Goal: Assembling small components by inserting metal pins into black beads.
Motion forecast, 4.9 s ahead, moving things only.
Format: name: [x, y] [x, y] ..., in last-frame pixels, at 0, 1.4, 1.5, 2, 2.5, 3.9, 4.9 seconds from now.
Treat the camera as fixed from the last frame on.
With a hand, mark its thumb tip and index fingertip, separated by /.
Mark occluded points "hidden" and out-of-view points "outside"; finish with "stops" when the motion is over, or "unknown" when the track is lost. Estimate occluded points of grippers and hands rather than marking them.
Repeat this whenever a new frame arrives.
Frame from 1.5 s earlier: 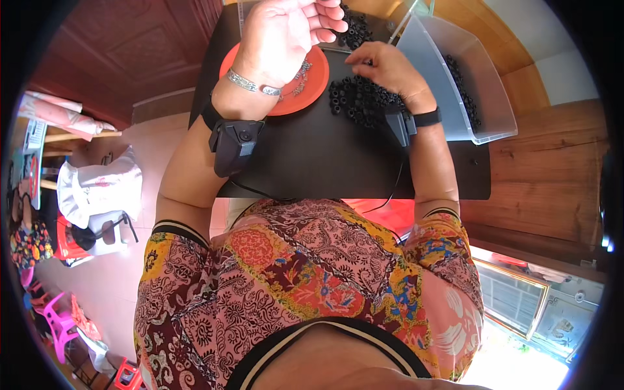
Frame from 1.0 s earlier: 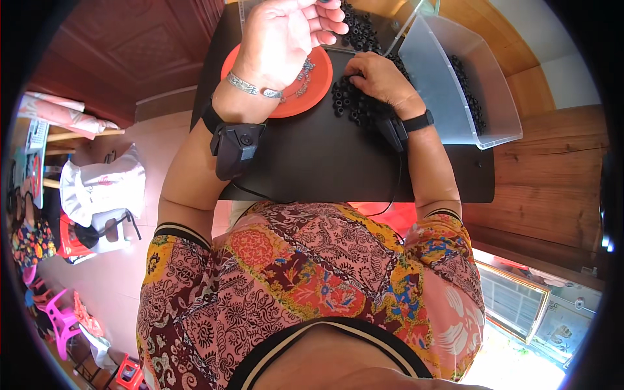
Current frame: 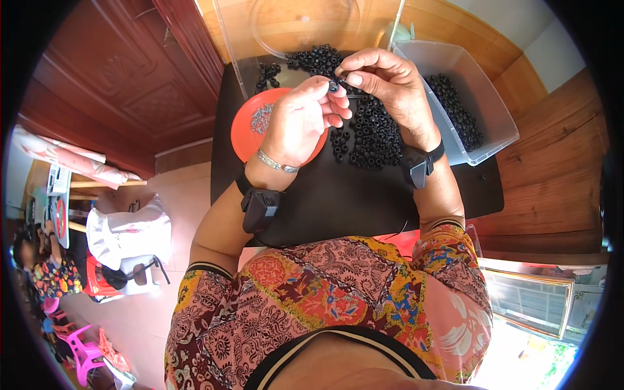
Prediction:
black plastic bead: [343, 76] [331, 81] [330, 82] [331, 87] [333, 80] hidden hidden
black plastic bead: hidden hidden hidden hidden hidden [339, 76] [329, 87]
left hand: [316, 81]/[334, 92] [313, 82]/[330, 82] [310, 83]/[332, 81] [312, 79]/[330, 89] [311, 80]/[329, 87] [297, 71]/[316, 79] [317, 82]/[331, 86]
right hand: [353, 77]/[344, 68] [326, 100]/[328, 77] [325, 98]/[330, 77] [325, 95]/[328, 80] [332, 89]/[338, 75] [341, 87]/[334, 78] [333, 93]/[331, 79]

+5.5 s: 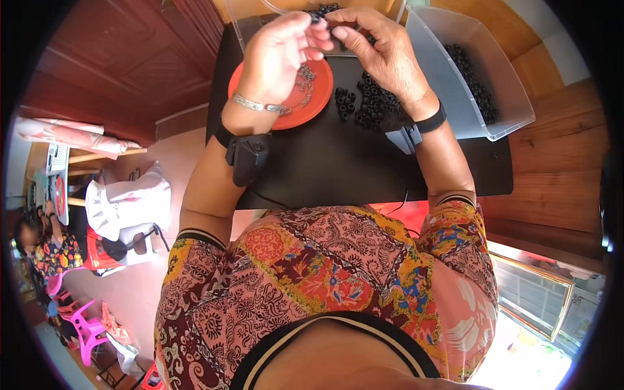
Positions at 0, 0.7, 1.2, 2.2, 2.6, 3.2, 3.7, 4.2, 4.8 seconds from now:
black plastic bead: [315, 18] hidden hidden hidden hidden [332, 33] [334, 37] [332, 31] [317, 26]
orange plate of metal pins: [282, 91] [282, 91] [282, 91] [304, 90] stops
left hand: [299, 17]/[322, 23] [268, 0]/[290, 6] outside/[288, 5] [271, 1]/[290, 7] [277, 2]/[297, 10] [317, 30]/[332, 37] [319, 34]/[338, 39] [316, 30]/[342, 36] [297, 17]/[318, 28]
right hand: [336, 34]/[332, 21] [319, 83]/[301, 78] [322, 89]/[309, 89] [326, 106]/[320, 101] [328, 91]/[319, 85] [349, 29]/[341, 21] [342, 35]/[335, 29] [340, 40]/[335, 28] [386, 48]/[383, 42]

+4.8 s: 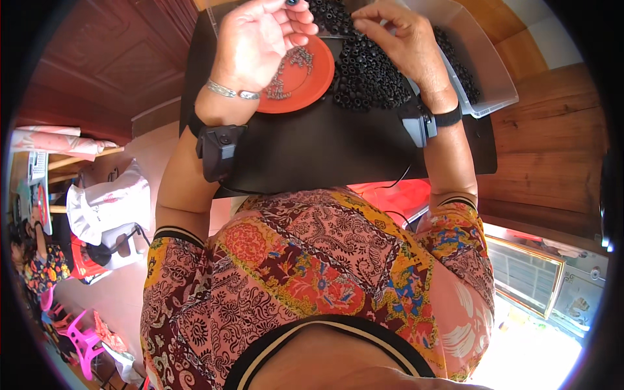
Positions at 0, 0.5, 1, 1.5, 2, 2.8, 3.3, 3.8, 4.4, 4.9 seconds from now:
black plastic bead: [292, 2] [256, 103] [300, 128] [317, 137] [316, 139] [312, 138] [311, 140] [300, 141] hidden hidden
black plastic bead: hidden hidden hidden [325, 129] [319, 135] [314, 133] [313, 139] [301, 140] hidden hidden
left hand: outside/[292, 4] [240, 101]/[262, 109] [286, 127]/[302, 132] [301, 134]/[321, 139] [301, 134]/[320, 144] [293, 134]/[314, 136] [298, 135]/[320, 137] [289, 138]/[308, 144] [285, 131]/[304, 137] [285, 130]/[302, 138]
right hand: [363, 25]/[360, 19] [368, 103]/[368, 97] [363, 98]/[366, 95] [338, 122]/[323, 122] [330, 129]/[309, 128] [308, 148]/[315, 127] [309, 147]/[315, 132] [304, 149]/[303, 137] [429, 59]/[435, 46] [348, 92]/[347, 83]

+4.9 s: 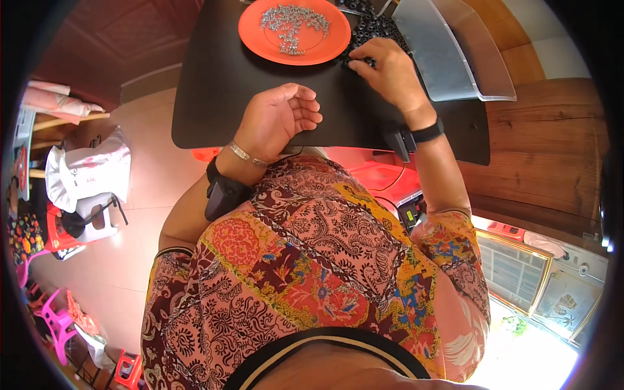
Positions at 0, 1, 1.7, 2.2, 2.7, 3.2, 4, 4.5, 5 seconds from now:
black plastic bead: [347, 61] [325, 93] [323, 96] [319, 93] [296, 87] stops
left hand: [293, 86]/[309, 96] [313, 88]/[329, 93] [309, 88]/[324, 94] [307, 89]/[323, 94] [286, 84]/[298, 89] [285, 85]/[294, 87] stops
right hand: [358, 63]/[357, 54] [326, 103]/[326, 85] [322, 106]/[322, 87] [323, 103]/[314, 87] [320, 50]/[315, 45] [321, 43]/[315, 40] [305, 45]/[293, 40] [313, 38]/[308, 33] [321, 28]/[316, 27]

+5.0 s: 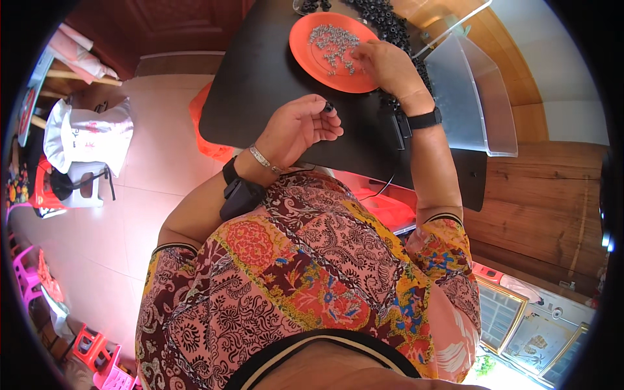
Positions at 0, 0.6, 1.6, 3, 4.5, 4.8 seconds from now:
black plastic bead: [329, 106] hidden [326, 103] [331, 108] [337, 114] [336, 116]
right hand: [363, 57]/[358, 54] [356, 64]/[347, 55] [330, 53]/[324, 46] [382, 114]/[382, 106] [358, 110]/[345, 100] [358, 113]/[342, 102]

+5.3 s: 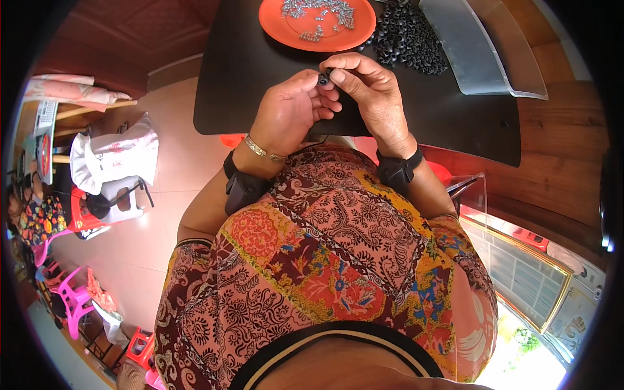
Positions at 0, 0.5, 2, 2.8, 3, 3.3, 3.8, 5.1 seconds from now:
black plastic bead: hidden hidden hidden hidden hidden [355, 57] [332, 80] [315, 78]
right hand: [335, 73]/[325, 66] [326, 85]/[325, 65] unknown

